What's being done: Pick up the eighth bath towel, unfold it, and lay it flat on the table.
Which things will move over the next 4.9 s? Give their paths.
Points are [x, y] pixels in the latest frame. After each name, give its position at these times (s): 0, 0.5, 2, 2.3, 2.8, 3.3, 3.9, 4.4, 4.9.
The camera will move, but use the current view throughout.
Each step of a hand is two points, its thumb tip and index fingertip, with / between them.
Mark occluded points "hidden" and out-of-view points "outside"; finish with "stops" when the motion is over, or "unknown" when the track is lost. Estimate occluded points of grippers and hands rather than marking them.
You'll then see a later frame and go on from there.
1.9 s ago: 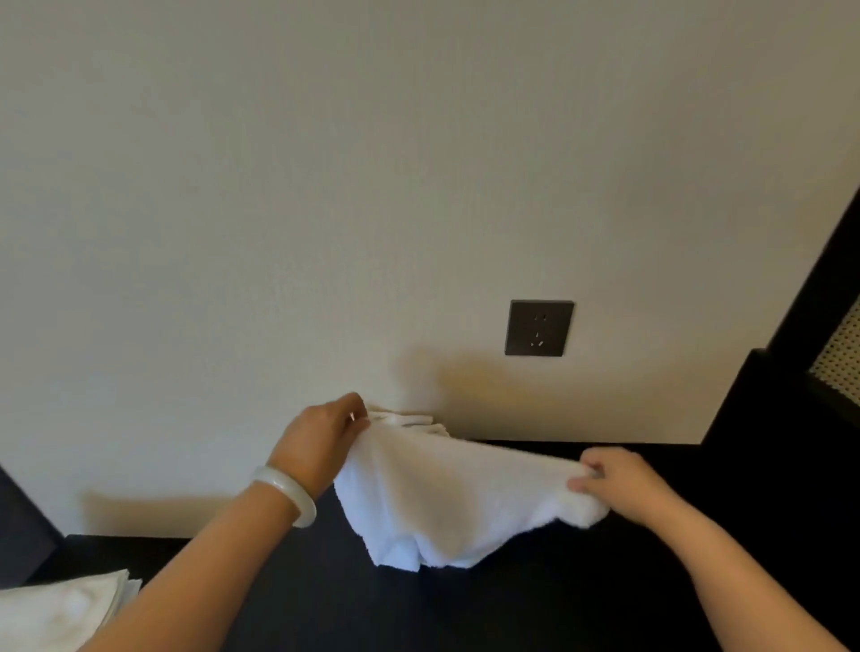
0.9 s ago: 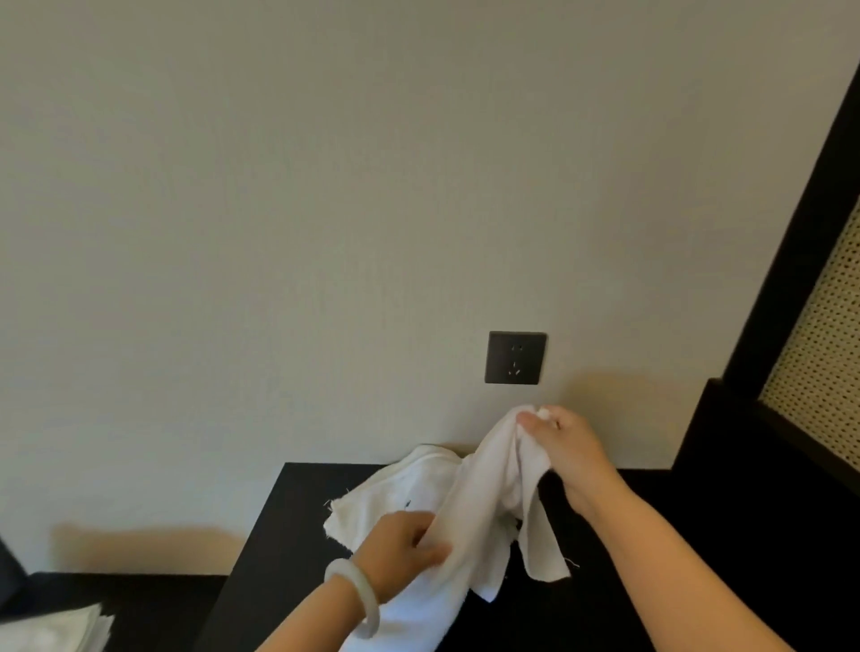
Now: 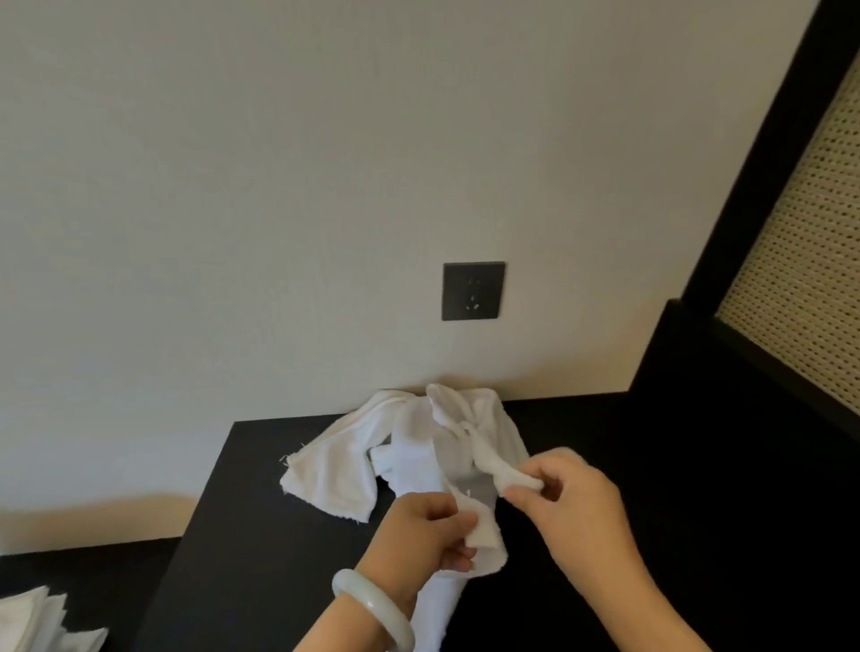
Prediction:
white towel: [450, 470] [462, 475] [548, 509] [559, 450] [428, 476] [461, 467] [401, 372] [401, 613] [409, 645]
left hand: [474, 516]/[479, 532] [510, 536]/[523, 554] [448, 430]/[453, 444] [355, 350]/[360, 339] [180, 356]/[186, 362] [120, 357]/[126, 365] [28, 311]/[31, 282] outside outside
right hand: [505, 485]/[509, 488] [505, 580]/[504, 543] [729, 451]/[723, 425] [770, 363]/[755, 348] [661, 372]/[645, 369] [777, 395]/[717, 356] [701, 397]/[692, 376] outside outside

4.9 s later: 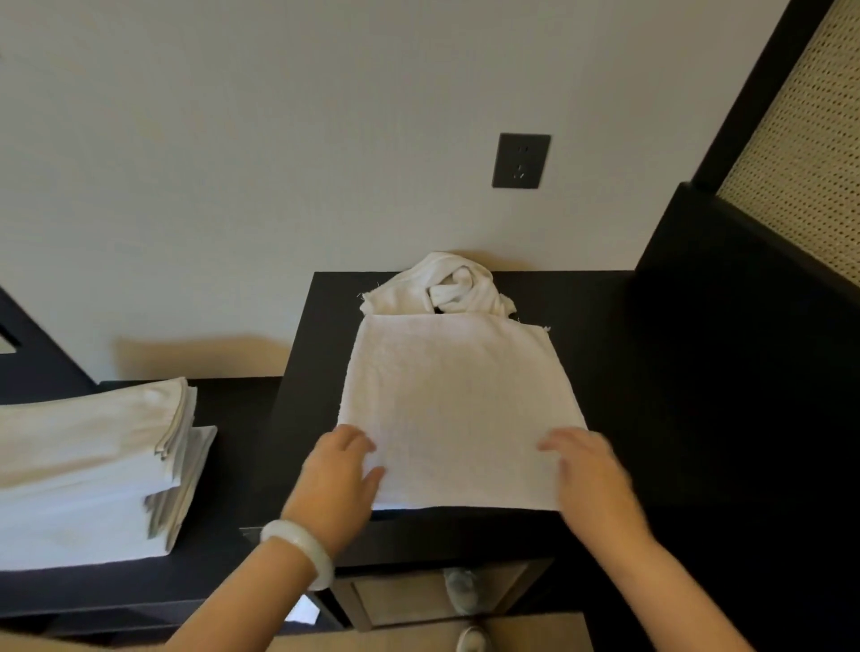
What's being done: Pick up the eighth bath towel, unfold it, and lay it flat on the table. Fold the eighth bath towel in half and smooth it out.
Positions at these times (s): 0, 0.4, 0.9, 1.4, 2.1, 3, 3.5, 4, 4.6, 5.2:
white towel: [461, 407] [456, 409] [456, 409] [456, 409] [456, 409] [458, 414] [452, 425] [456, 426] [444, 410] [442, 410]
left hand: [386, 463]/[382, 440] [406, 437]/[390, 395] [453, 400]/[444, 384] [445, 353]/[439, 324] [400, 396]/[393, 364] [379, 495]/[396, 445] [361, 439]/[361, 450] [356, 387]/[351, 399] [325, 356]/[328, 381] [353, 375]/[338, 356]
right hand: [565, 460]/[529, 441] [518, 439]/[532, 400] [465, 383]/[470, 347] [468, 355]/[476, 319] [507, 397]/[521, 362] [547, 516]/[529, 449] [572, 440]/[562, 435] [553, 385]/[546, 383] [528, 331]/[529, 341] [509, 340]/[523, 326]

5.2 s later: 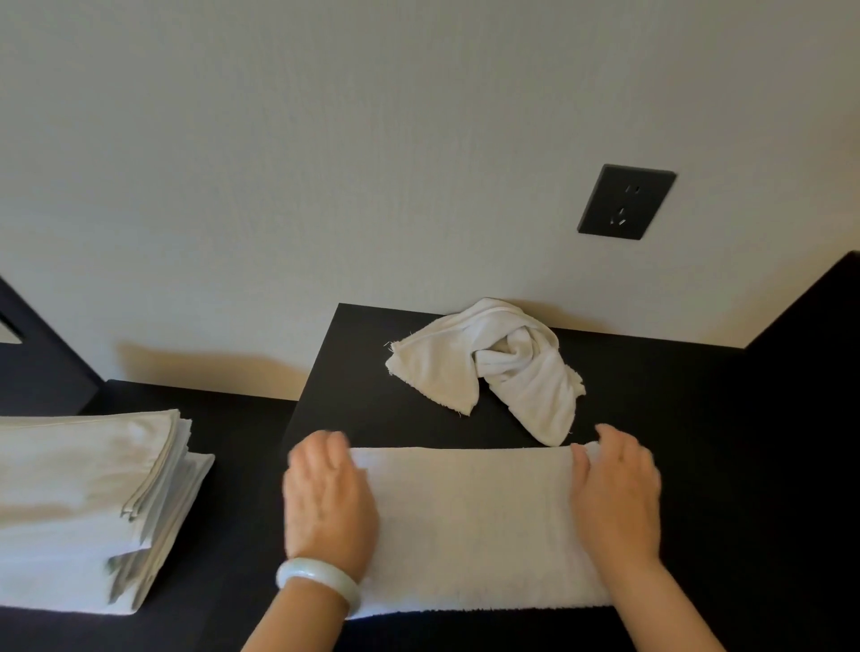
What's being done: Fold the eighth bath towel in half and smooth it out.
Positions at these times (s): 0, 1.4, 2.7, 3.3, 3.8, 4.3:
white towel: [473, 528] [496, 521] [471, 528] [471, 528] [478, 526] [434, 517]
left hand: [361, 473]/[346, 443] [327, 550]/[311, 539] [410, 503]/[408, 442] [412, 502]/[410, 443] [353, 496]/[325, 451] [295, 481]/[303, 486]
right hand: [575, 450]/[598, 430] [327, 486]/[313, 443] [563, 521]/[582, 469] [558, 515]/[577, 464] [611, 530]/[648, 500] [545, 475]/[547, 457]

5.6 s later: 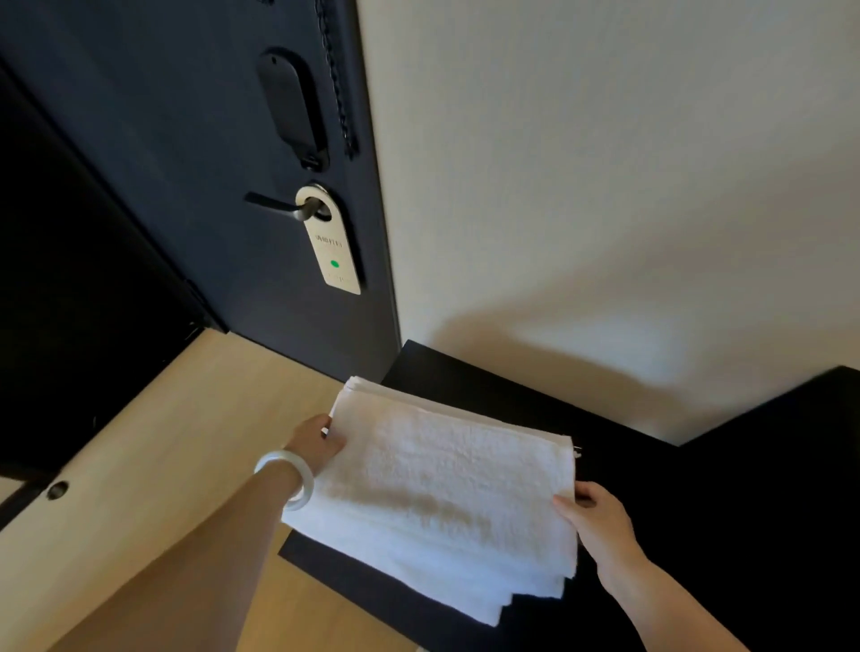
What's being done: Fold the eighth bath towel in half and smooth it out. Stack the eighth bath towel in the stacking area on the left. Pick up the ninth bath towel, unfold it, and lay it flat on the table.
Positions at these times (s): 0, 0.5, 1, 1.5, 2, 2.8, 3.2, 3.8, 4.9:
white towel: [446, 470] [463, 443] stops
left hand: [340, 436]/[339, 438] [420, 470]/[406, 418] [465, 504]/[456, 446] outside outside outside outside outside outside
right hand: [552, 499]/[558, 492] [513, 491]/[530, 435] [563, 509]/[580, 455] outside outside outside outside outside outside

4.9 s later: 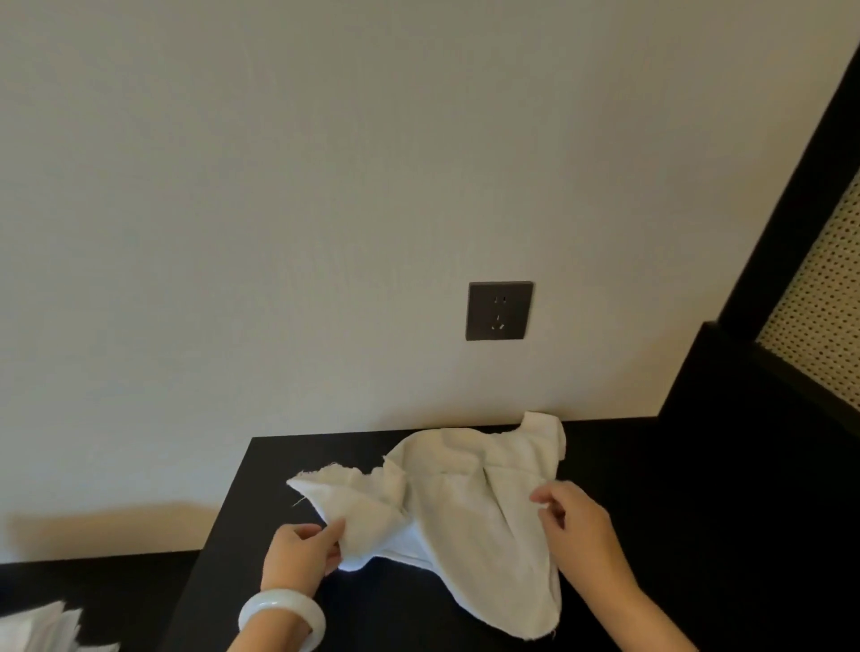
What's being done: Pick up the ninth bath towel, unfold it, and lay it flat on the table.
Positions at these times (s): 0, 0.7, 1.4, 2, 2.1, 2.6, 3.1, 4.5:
white towel: [457, 511] [458, 479] [448, 537] [444, 538] [440, 538] [431, 530] [429, 533] [470, 446]
left hand: [345, 524]/[335, 539] [298, 413]/[306, 422] [427, 516]/[441, 520] [431, 533]/[437, 511] [415, 508]/[424, 506] [395, 490]/[408, 508] [404, 489]/[412, 501] [275, 440]/[275, 441]
right hand: [540, 508]/[532, 506] [575, 393]/[593, 403] [444, 488]/[442, 504] [438, 503]/[437, 506] [433, 498]/[432, 503] [407, 512]/[406, 505] [413, 506]/[410, 468] [577, 333]/[583, 332]

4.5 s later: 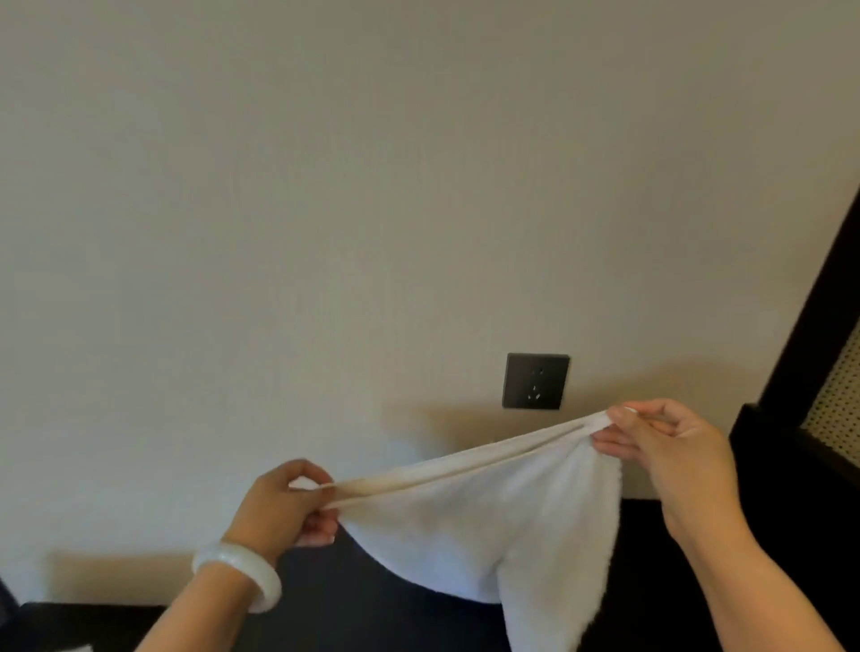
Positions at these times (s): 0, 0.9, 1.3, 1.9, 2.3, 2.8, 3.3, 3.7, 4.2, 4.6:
white towel: [504, 518] [498, 473] [488, 424] [468, 620] [467, 632] [465, 647] stops
left hand: [323, 496]/[324, 497] [315, 380]/[317, 380] [310, 323]/[312, 323] outside outside outside/[436, 603] [409, 632]/[397, 596] [363, 563]/[352, 525] [392, 534]/[381, 497] [441, 557]/[434, 515]
right hand: [614, 412]/[620, 411] [698, 386]/[695, 398] [715, 355]/[708, 360] outside outside [467, 636]/[457, 595] [491, 626]/[503, 582] [520, 559]/[536, 516] [525, 533]/[537, 499] [464, 560]/[468, 516]

